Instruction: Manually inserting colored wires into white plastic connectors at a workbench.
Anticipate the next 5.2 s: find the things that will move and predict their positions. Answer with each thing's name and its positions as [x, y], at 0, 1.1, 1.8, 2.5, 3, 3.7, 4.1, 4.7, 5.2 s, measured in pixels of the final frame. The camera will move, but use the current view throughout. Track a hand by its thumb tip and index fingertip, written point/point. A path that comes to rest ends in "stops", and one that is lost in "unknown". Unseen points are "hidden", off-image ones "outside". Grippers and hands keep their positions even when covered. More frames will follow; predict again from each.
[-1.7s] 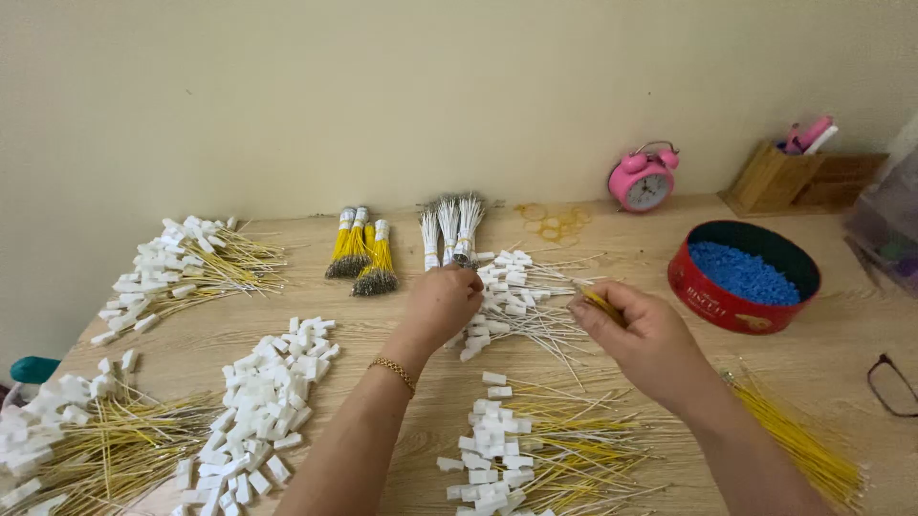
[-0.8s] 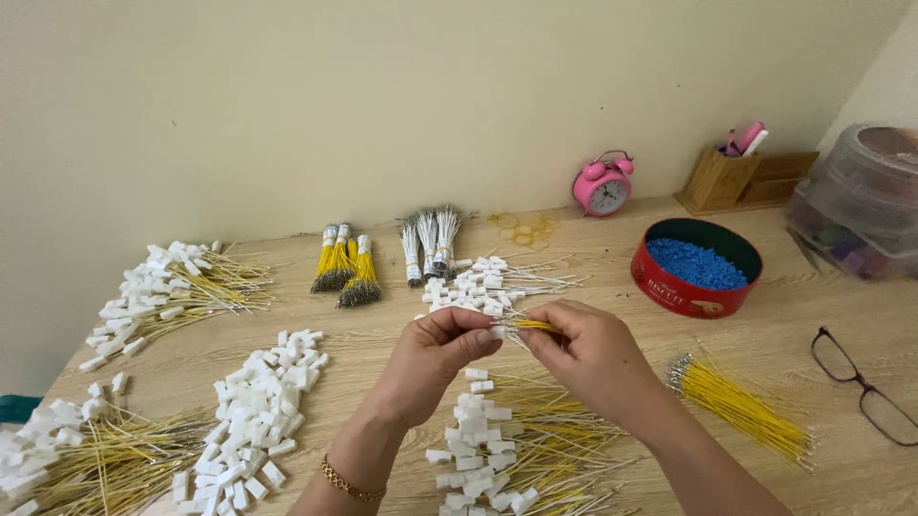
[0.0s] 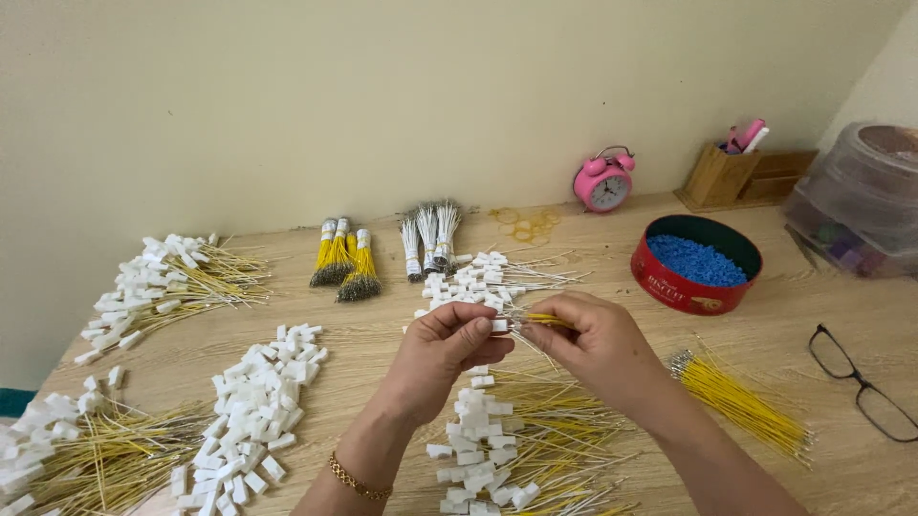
small bunch of yellow wires: [538, 318] [542, 314] [536, 325] [524, 382] [563, 307] [543, 313] [543, 299] [549, 315] [541, 316]
white connector with wires: [499, 325] [497, 322] [507, 330] [478, 369] [478, 369] [478, 369] [478, 369] [478, 369] hidden
left hand: [482, 322]/[492, 318] [479, 319]/[488, 315] [492, 328]/[499, 325] [446, 305]/[446, 294] [483, 328]/[476, 313] [501, 323]/[506, 314] [499, 325]/[507, 329] [484, 315]/[500, 321] [484, 316]/[508, 328]
right hand: [527, 332]/[526, 325] [531, 325]/[532, 309] [532, 337]/[530, 325] [535, 396]/[540, 390] [547, 320]/[546, 316] [527, 323]/[523, 322] [532, 311]/[525, 310] [531, 333]/[529, 327] [530, 340]/[528, 326]

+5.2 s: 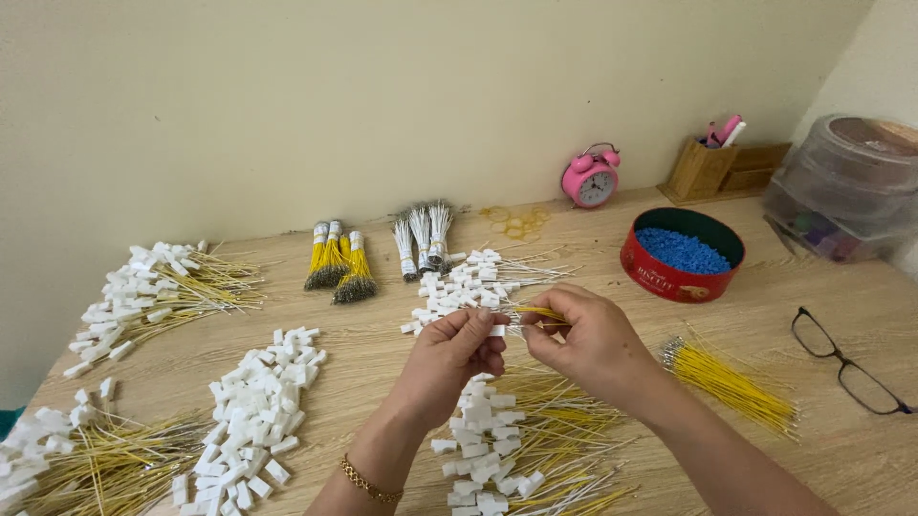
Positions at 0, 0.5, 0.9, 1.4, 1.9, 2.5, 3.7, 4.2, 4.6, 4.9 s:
small bunch of yellow wires: [538, 311] [543, 314] [523, 323] [527, 351] [568, 290] [565, 300] [527, 315] [523, 315] [524, 327] [508, 371]
white connector with wires: [496, 330] [495, 327] [502, 333] [476, 362] stops
white connector with wires: hidden hidden hidden hidden hidden [489, 293] [491, 322] [497, 325] [503, 335] [495, 362]
left hand: [482, 313]/[506, 324] [480, 312]/[502, 322] [490, 321]/[505, 330] [435, 292]/[436, 291] [488, 305]/[484, 299] [487, 301]/[492, 288] [472, 309]/[491, 308] [475, 311]/[490, 312] [483, 328]/[491, 328] [467, 309]/[467, 297]
right hand: [528, 334]/[526, 321] [527, 332]/[529, 334] [524, 339]/[530, 332] [517, 363]/[545, 373] [554, 300]/[551, 297] [545, 314]/[543, 309] [514, 329]/[526, 320] [517, 329]/[523, 324] [521, 341]/[528, 340] [513, 386]/[515, 386]

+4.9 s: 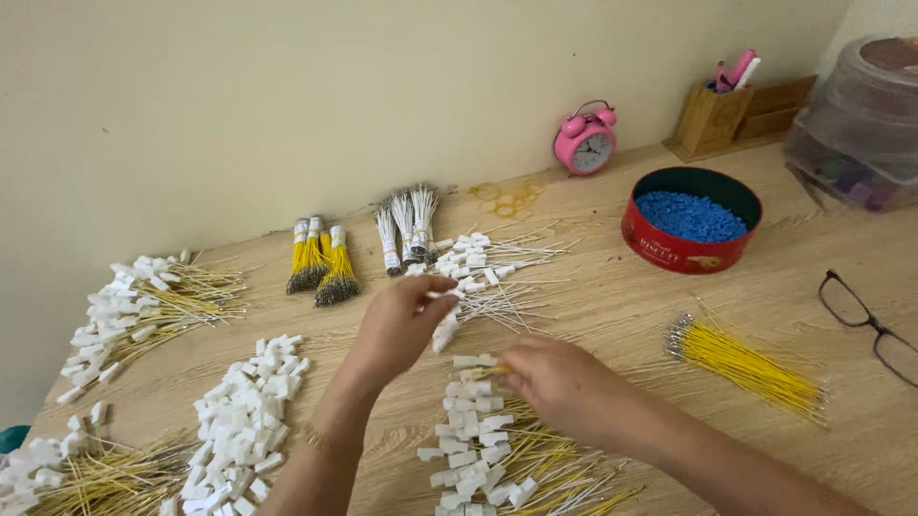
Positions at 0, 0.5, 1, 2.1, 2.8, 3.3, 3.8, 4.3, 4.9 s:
small bunch of yellow wires: [501, 370] [527, 303] [521, 292] [512, 301] [510, 309] [503, 310] [507, 322] [567, 268] [569, 266]
white connector with wires: hidden hidden hidden [471, 305] [476, 311] [483, 316] [487, 329] [466, 365] [466, 365]
left hand: [455, 305]/[455, 291] [469, 290]/[473, 285] [478, 309]/[486, 300] [459, 322]/[467, 297] [466, 324]/[477, 303] [476, 326]/[487, 305] [482, 332]/[491, 317] [483, 314]/[492, 303] [483, 267]/[491, 263]
right hand: [506, 387]/[510, 385] [541, 305]/[540, 308] [514, 305]/[511, 304] [500, 320]/[506, 312] [498, 322]/[498, 318] [503, 323]/[504, 308] [505, 333]/[515, 332] [575, 281]/[562, 265] [552, 280]/[549, 279]

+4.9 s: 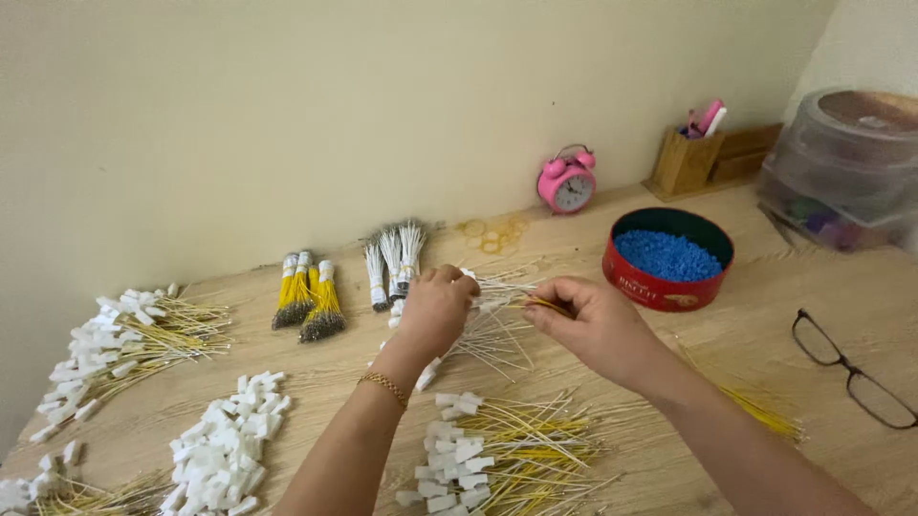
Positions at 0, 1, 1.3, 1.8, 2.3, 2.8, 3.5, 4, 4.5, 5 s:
small bunch of yellow wires: [545, 302] [460, 331] [456, 345] [463, 352] hidden hidden [502, 342] [479, 356] [470, 366] [471, 362]
white connector with wires: hidden [429, 334] [439, 346] [442, 358] [460, 413] stops
white connector with wires: hidden hidden hidden hidden hidden hidden hidden [407, 353] [442, 365] [444, 382]
left hand: [466, 302]/[473, 297] [414, 336]/[429, 323] [418, 348]/[437, 340] [425, 355]/[443, 351] [442, 353]/[450, 342] [484, 317]/[475, 309] [445, 349]/[453, 338] [420, 365]/[428, 346] [436, 375]/[445, 373] [432, 366]/[448, 372]
right hand: [528, 315]/[527, 315] [446, 348]/[449, 335] [438, 360]/[443, 344] [448, 367]/[453, 358] [478, 408]/[498, 409] [514, 392]/[520, 369] [484, 350]/[494, 347] [458, 365]/[468, 362] [444, 380]/[447, 367] [452, 376]/[454, 367]

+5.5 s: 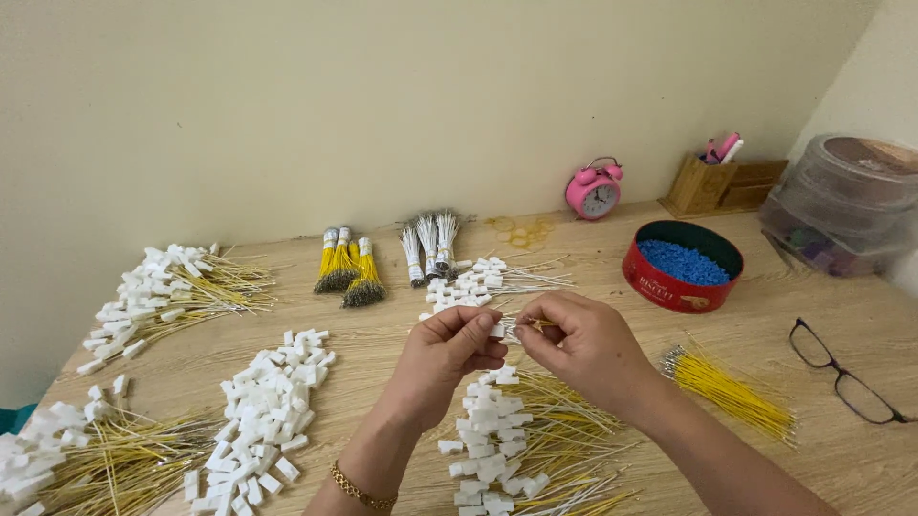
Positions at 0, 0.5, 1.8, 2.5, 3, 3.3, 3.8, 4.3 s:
white connector with wires: [499, 330] [503, 329] [486, 365] [486, 365] [486, 365] [486, 365] hidden hidden
white connector with wires: hidden hidden [467, 318] [483, 320] [489, 324] stops
left hand: [484, 317]/[497, 321] [489, 321]/[499, 321] [467, 325]/[473, 313] [475, 319]/[478, 302] [479, 323]/[480, 306] stops
right hand: [523, 335]/[527, 328] [520, 334]/[529, 334] [510, 350]/[517, 344] [518, 329]/[521, 320] [514, 331]/[522, 324] [518, 331]/[526, 325] [518, 330]/[524, 328] [521, 331]/[531, 324]

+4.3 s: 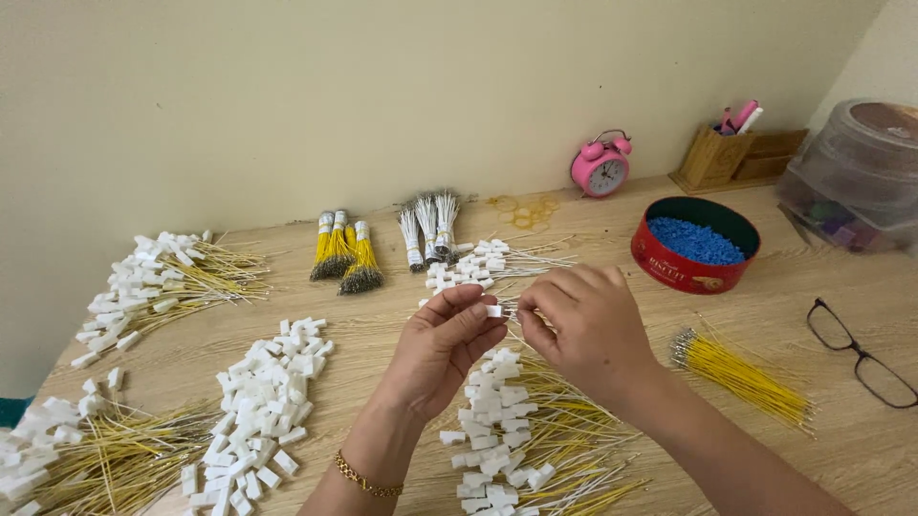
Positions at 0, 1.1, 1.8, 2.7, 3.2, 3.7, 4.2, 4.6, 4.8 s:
small bunch of yellow wires: hidden hidden [704, 345] [670, 245] [519, 266] [532, 280] [545, 278] stops
white connector with wires: [493, 311] hidden [506, 356] stops
white connector with wires: hidden hidden [481, 329] [471, 294] [477, 292] [484, 289] [491, 286] stops
left hand: [477, 307]/[479, 293] [522, 345]/[502, 352] [477, 326]/[476, 318] [472, 307]/[467, 291] [480, 276]/[487, 273] [483, 282]/[491, 281] stops
right hand: [521, 314]/[533, 306] [575, 351]/[570, 342] [715, 357]/[726, 351] [662, 259]/[655, 259] [511, 276]/[514, 282] [515, 291]/[513, 287] [526, 289]/[526, 284] [529, 290]/[531, 296] [528, 290]/[529, 297]

